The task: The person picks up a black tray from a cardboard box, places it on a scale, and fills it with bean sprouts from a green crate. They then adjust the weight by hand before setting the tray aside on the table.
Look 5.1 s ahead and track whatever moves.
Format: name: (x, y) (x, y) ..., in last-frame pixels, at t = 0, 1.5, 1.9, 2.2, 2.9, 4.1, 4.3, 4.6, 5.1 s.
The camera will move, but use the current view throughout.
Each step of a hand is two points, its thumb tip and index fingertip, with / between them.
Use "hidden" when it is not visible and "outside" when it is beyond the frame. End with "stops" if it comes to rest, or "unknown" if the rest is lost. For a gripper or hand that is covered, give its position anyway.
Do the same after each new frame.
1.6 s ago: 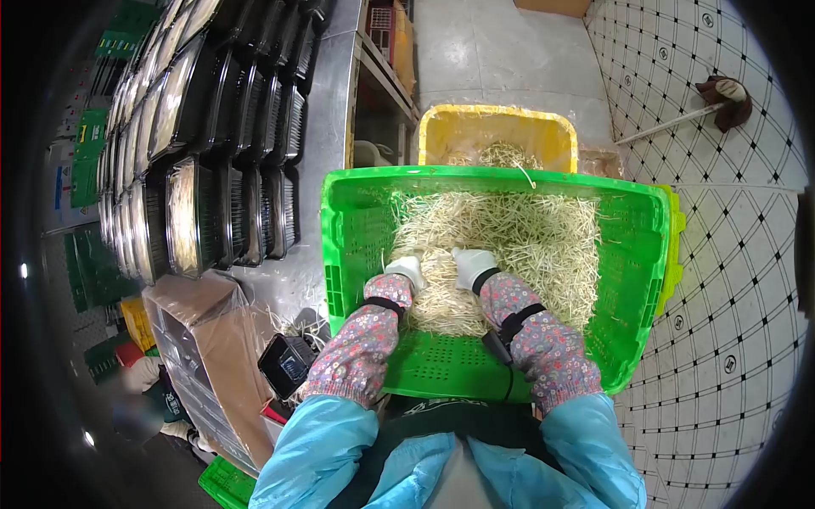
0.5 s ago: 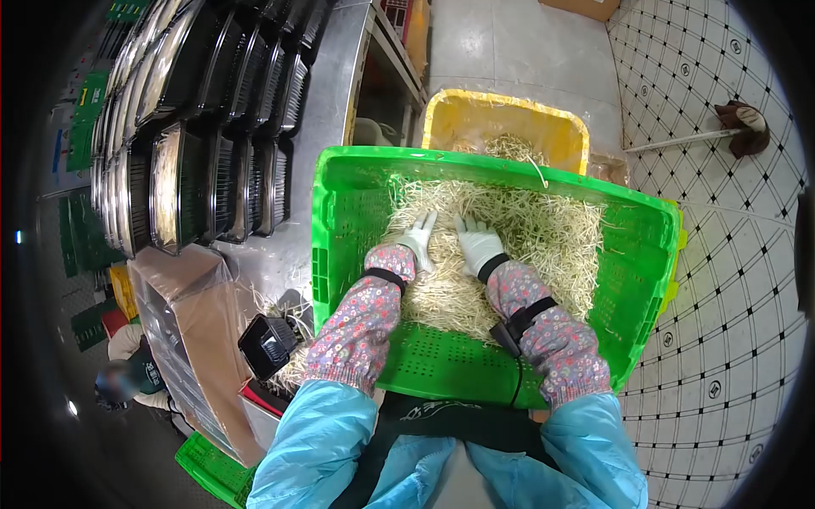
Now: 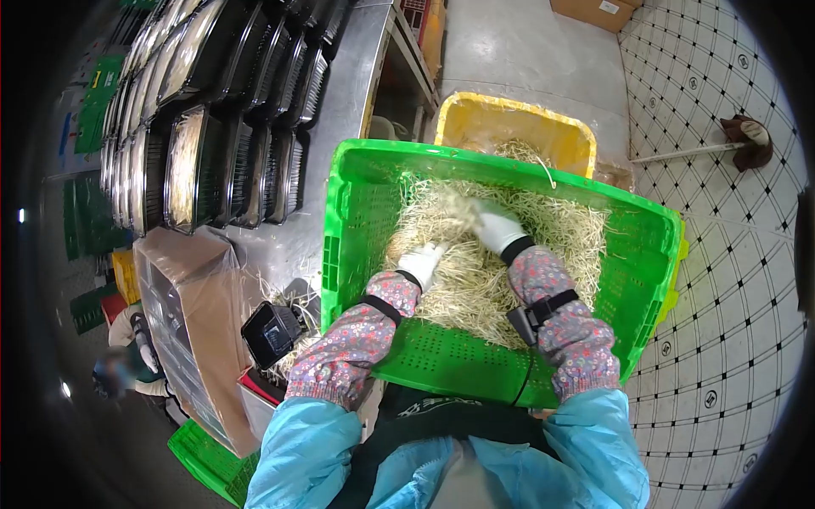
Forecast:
black plastic tray: (271, 333) (280, 322) (235, 373) (242, 412) (265, 431) (259, 436) (258, 437) (263, 421) (255, 440)
handful of bean sprouts: hidden (453, 262) (325, 323) (260, 409) (265, 431) (258, 442) (256, 444) (262, 426) (264, 425)
left hand: (431, 272)/(442, 245) (264, 353)/(269, 353) (218, 400)/(198, 402) (245, 439)/(223, 435) (265, 446)/(246, 440) (268, 464)/(250, 466) (272, 458)/(240, 454) (262, 431)/(253, 426) (248, 462)/(233, 459)
right hand: (473, 227)/(470, 206) (445, 276)/(449, 237) (341, 359)/(311, 319) (245, 425)/(232, 419) (272, 445)/(249, 438) (244, 442)/(237, 440) (243, 447)/(226, 440) (261, 448)/(241, 423) (285, 374)/(252, 351)

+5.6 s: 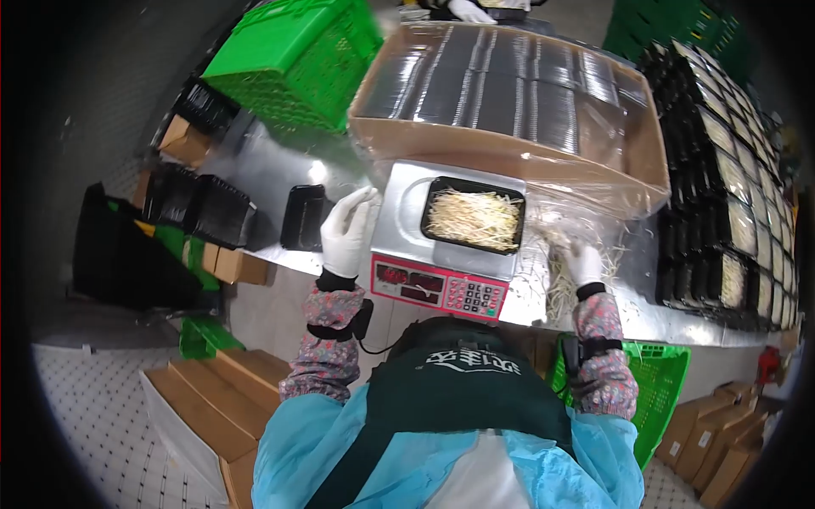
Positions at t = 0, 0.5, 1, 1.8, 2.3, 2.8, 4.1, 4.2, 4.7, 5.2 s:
small pinch of bean sprouts: (558, 242) (530, 189) hidden hidden hidden hidden hidden hidden hidden hidden
left hand: (366, 206)/(366, 189) (357, 197)/(374, 177) (349, 185)/(371, 169) (467, 249)/(467, 183) (479, 239)/(486, 192) (470, 236)/(473, 194) (461, 236)/(458, 206) (461, 236)/(458, 207) (453, 258)/(429, 191) (470, 242)/(480, 186)
right hand: (566, 251)/(571, 249) (544, 211)/(545, 198) (506, 206)/(511, 171) (534, 223)/(557, 181) (485, 243)/(494, 202) (464, 254)/(473, 207) (496, 197)/(497, 197) (500, 200)/(500, 199) (481, 199)/(473, 189) (494, 230)/(509, 202)

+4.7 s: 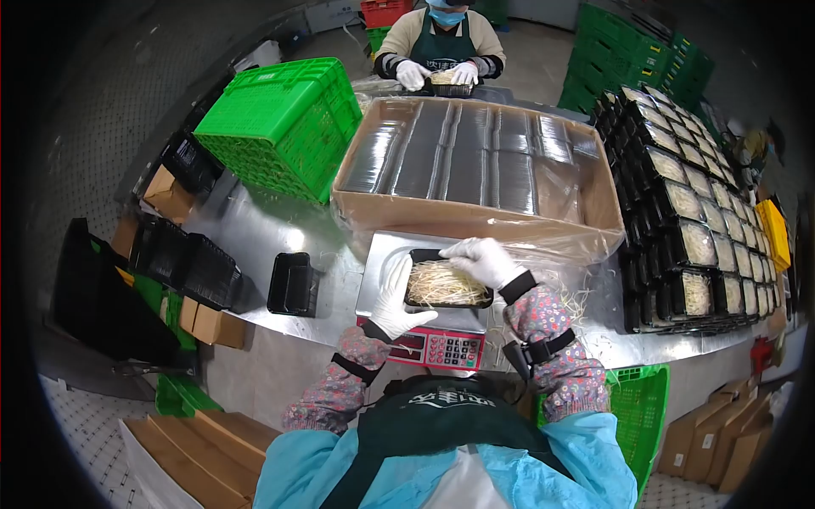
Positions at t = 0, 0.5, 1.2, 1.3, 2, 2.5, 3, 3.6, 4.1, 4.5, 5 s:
clear plastic lid: hidden hidden hidden hidden hidden hidden hidden (636, 206) (516, 273) (446, 281) (446, 275)
left hand: (433, 315)/(409, 259) (447, 301)/(453, 251) (437, 297)/(424, 241) (427, 298)/(412, 243) (435, 274)/(446, 262) (367, 289)/(370, 271) (360, 297)/(360, 281) (437, 277)/(432, 273) (395, 249)/(402, 222) (412, 282)/(414, 265) (411, 265)/(412, 254)
right hand: (454, 263)/(447, 254) (467, 289)/(478, 263) (477, 268)/(476, 259) (458, 279)/(458, 268) (514, 234)/(516, 219) (579, 199)/(582, 203) (575, 200)/(581, 200) (646, 227)/(645, 217) (554, 266)/(550, 250) (493, 280)/(498, 253) (474, 250)/(481, 251)

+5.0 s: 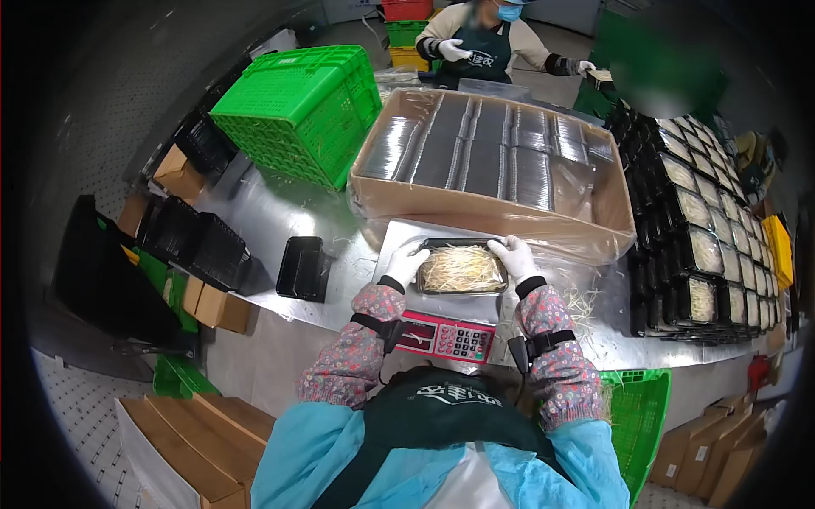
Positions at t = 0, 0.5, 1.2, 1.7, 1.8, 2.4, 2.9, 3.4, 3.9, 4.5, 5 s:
black plastic tray: (460, 267) (462, 267) (471, 264) (599, 305) (681, 288) (709, 298) stops
black plastic tray: (303, 268) (303, 268) (303, 268) (303, 268) (303, 268) (303, 268) (303, 268) (296, 254) (587, 302) (574, 319) (574, 319)
clear plastic lid: (460, 266) (461, 266) (471, 263) (601, 304) (683, 288) (714, 296) stops
handful of bean sprouts: (460, 270) (461, 270) (470, 265) (600, 305) (682, 289) (713, 296) stops
left hand: (427, 253)/(428, 243) (426, 249)/(425, 243) (430, 286)/(430, 280) (537, 281)/(542, 260) (540, 275)/(545, 262) (372, 236)/(357, 223) (303, 279)/(296, 278) (306, 268)/(298, 268) (553, 314)/(561, 310) (612, 394)/(624, 387) (587, 406)/(605, 403)
right hand: (490, 243)/(495, 244) (488, 242)/(494, 248) (510, 285)/(519, 283) (627, 306)/(627, 295) (693, 309)/(698, 307) (688, 338)/(683, 336) (638, 319)/(637, 316) (617, 355)/(620, 351) (581, 428)/(577, 432) (609, 442)/(616, 446) (574, 416)/(591, 418)

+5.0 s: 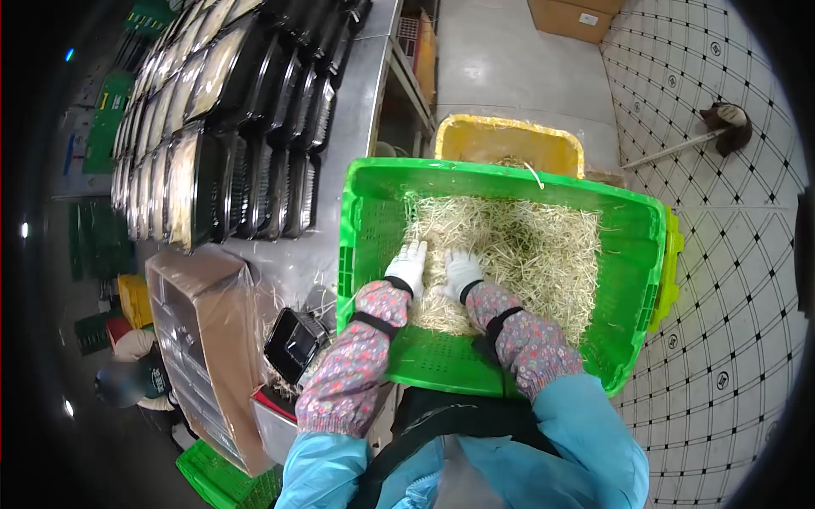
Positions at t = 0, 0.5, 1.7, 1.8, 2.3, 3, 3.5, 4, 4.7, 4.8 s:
left hand: (418, 284)/(422, 242) (427, 282)/(431, 230) (513, 282)/(515, 249) (522, 296)/(532, 259) (520, 287)/(510, 262) (521, 314)/(524, 278) (513, 348)/(547, 313) (536, 289)/(538, 263) (502, 311)/(501, 274) (500, 312)/(499, 279)
right hand: (437, 290)/(451, 248) (440, 280)/(454, 234) (554, 288)/(554, 249) (561, 307)/(561, 260) (559, 280)/(563, 254) (568, 309)/(565, 281) (548, 300)/(555, 258) (570, 297)/(576, 272) (550, 274)/(557, 246) (533, 301)/(548, 262)

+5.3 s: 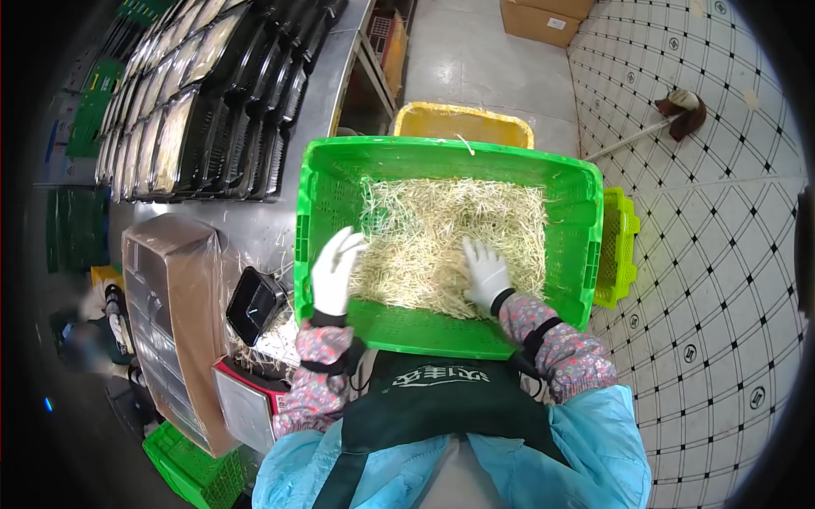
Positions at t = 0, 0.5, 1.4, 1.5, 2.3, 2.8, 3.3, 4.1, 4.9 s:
black plastic tray: (256, 305) (256, 301) (223, 339) (218, 365) (243, 418) (241, 414) stops
handful of bean sprouts: hidden (480, 254) (308, 293) (261, 339) (232, 427) (237, 428) (231, 430) (232, 431) (229, 424)
left hand: (351, 253)/(345, 230) (231, 322)/(224, 333) (214, 368)/(185, 369) (222, 391)/(188, 389) (236, 443)/(219, 437) (237, 437)/(225, 429) (235, 443)/(222, 437) (237, 433)/(220, 425) (236, 432)/(219, 426)
right hand: (465, 292)/(468, 238) (483, 271)/(488, 231) (333, 302)/(319, 276) (273, 343)/(267, 333) (247, 439)/(233, 431) (233, 416)/(228, 412) (212, 386)/(207, 376) (235, 348)/(228, 341) (231, 421)/(226, 415)

